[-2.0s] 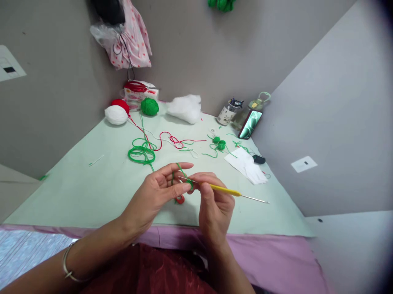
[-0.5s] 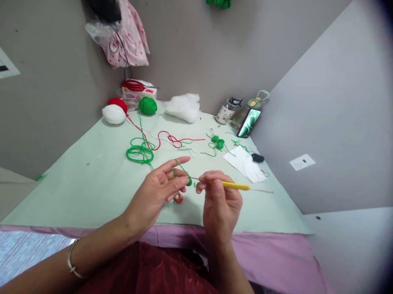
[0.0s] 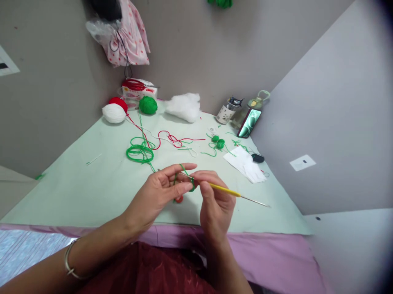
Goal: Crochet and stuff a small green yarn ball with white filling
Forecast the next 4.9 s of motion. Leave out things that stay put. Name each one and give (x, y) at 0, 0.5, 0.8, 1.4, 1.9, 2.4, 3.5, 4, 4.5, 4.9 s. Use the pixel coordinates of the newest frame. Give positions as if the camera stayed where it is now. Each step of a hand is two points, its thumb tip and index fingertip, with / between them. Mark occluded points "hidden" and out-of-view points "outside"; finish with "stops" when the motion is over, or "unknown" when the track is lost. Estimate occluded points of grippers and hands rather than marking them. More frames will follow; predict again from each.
yellow-handled crochet hook: (224, 189) (231, 185) (229, 216) (227, 200) (224, 191) (228, 189) (229, 194) (234, 184) (234, 213) (226, 212)
left hand: (194, 182)/(195, 164) (191, 183)/(193, 168) (191, 184)/(193, 167) (195, 183)/(195, 165) (196, 185)/(197, 170) (191, 178)/(194, 170) (199, 188)/(199, 168) (193, 183)/(195, 164) (192, 178)/(192, 161) (191, 178)/(189, 161)
right hand: (204, 180)/(197, 180) (218, 181)/(205, 183) (200, 198)/(191, 190) (201, 187)/(192, 182) (205, 182)/(197, 181) (209, 182)/(202, 181) (208, 185)/(203, 184) (221, 180)/(209, 183) (207, 197)/(198, 190) (202, 194)/(191, 187)

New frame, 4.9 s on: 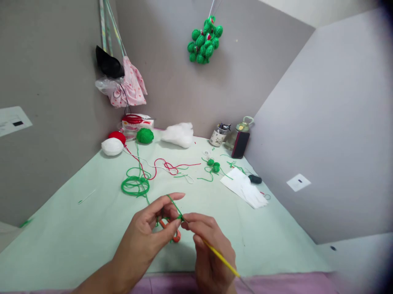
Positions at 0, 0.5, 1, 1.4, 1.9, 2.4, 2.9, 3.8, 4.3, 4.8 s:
yellow-handled crochet hook: (221, 258) (221, 227) (223, 221) (224, 227) (215, 224) (218, 228) (222, 222) (218, 237) (217, 229) (228, 244)
small green crochet piece: (181, 218) (185, 215) (183, 214) (180, 213) (183, 223) (184, 227) (183, 225) (184, 222) (186, 224) (183, 224)
left hand: (184, 216)/(182, 196) (186, 212)/(186, 194) (183, 207)/(184, 195) (181, 211)/(184, 195) (185, 217)/(191, 203) (184, 223)/(187, 207) (184, 221)/(186, 204) (186, 222)/(186, 200) (187, 223)/(189, 203) (184, 221)/(186, 202)
right hand: (196, 236)/(183, 230) (200, 217)/(190, 214) (206, 213)/(198, 212) (205, 218)/(197, 217) (204, 218)/(196, 221) (202, 222)/(194, 225) (209, 218)/(198, 223) (193, 224)/(184, 220) (198, 219)/(190, 219) (204, 233)/(192, 227)

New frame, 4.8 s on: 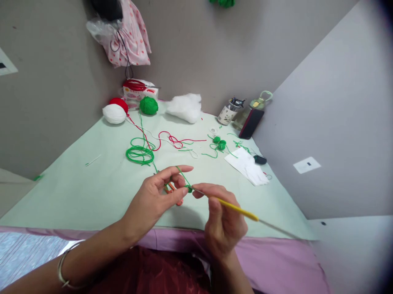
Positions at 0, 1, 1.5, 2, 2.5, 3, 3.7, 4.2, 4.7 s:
yellow-handled crochet hook: (236, 208) (237, 196) (233, 190) (237, 202) (237, 197) (238, 202) (240, 206) (243, 204) (243, 204)
left hand: (191, 186)/(193, 170) (190, 180)/(195, 171) (190, 188)/(195, 174) (191, 188)/(194, 174) (193, 187)/(195, 172) (191, 182)/(196, 174) (193, 184)/(195, 178) (194, 185)/(195, 181) (195, 186)/(194, 185)
right hand: (210, 198)/(200, 191) (216, 187)/(207, 185) (220, 187)/(208, 187) (216, 195)/(204, 189) (219, 190)/(208, 189) (213, 191)/(206, 187) (220, 194)/(210, 189) stops

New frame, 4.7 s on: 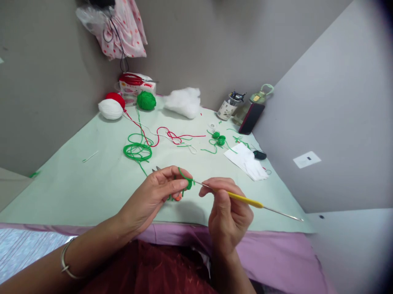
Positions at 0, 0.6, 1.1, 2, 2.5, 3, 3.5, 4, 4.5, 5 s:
yellow-handled crochet hook: (241, 198) (241, 204) (241, 197) (231, 186) (243, 200) (231, 220) (239, 194) (238, 189) (234, 185) (240, 204)
left hand: (193, 180)/(192, 180) (192, 183)/(191, 183) (191, 184)/(185, 154) (193, 186)/(187, 158) (192, 185)/(187, 158) (193, 187)/(186, 157) (192, 181)/(191, 161) (190, 176)/(194, 166) (191, 182)/(197, 167) (192, 184)/(193, 166)
right hand: (221, 189)/(210, 186) (218, 192)/(206, 190) (222, 190)/(210, 189) (220, 182)/(208, 185) (221, 194)/(207, 189) (205, 202)/(195, 195) (218, 188)/(208, 186) (215, 183)/(206, 179) (220, 182)/(208, 182) (216, 194)/(207, 189)

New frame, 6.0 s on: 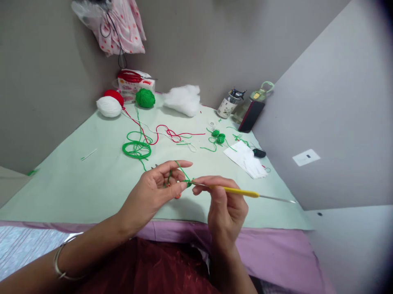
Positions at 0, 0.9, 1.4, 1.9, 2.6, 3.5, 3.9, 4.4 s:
yellow-handled crochet hook: (237, 191) (234, 202) (221, 206) (227, 182) (223, 210) (230, 188) (236, 193) (200, 226)
right hand: (217, 185)/(205, 183) (209, 190)/(199, 185) (197, 191)/(193, 183) (214, 179)/(204, 179) (203, 191)/(194, 185) (210, 181)/(201, 179) (218, 188)/(206, 184) (192, 197)/(187, 189)

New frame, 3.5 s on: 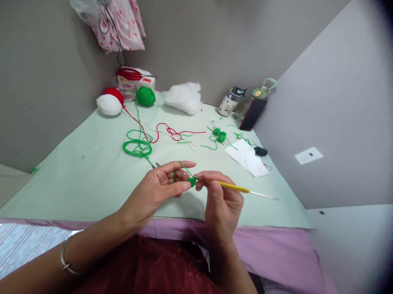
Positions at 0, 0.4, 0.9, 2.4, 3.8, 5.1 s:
yellow-handled crochet hook: (231, 186) (237, 191) (200, 224) (236, 199) (229, 191) (237, 197)
right hand: (210, 179)/(201, 177) (218, 186)/(206, 182) (192, 195)/(187, 187) (213, 191)/(202, 184) (209, 183)/(198, 179) (215, 189)/(205, 184)

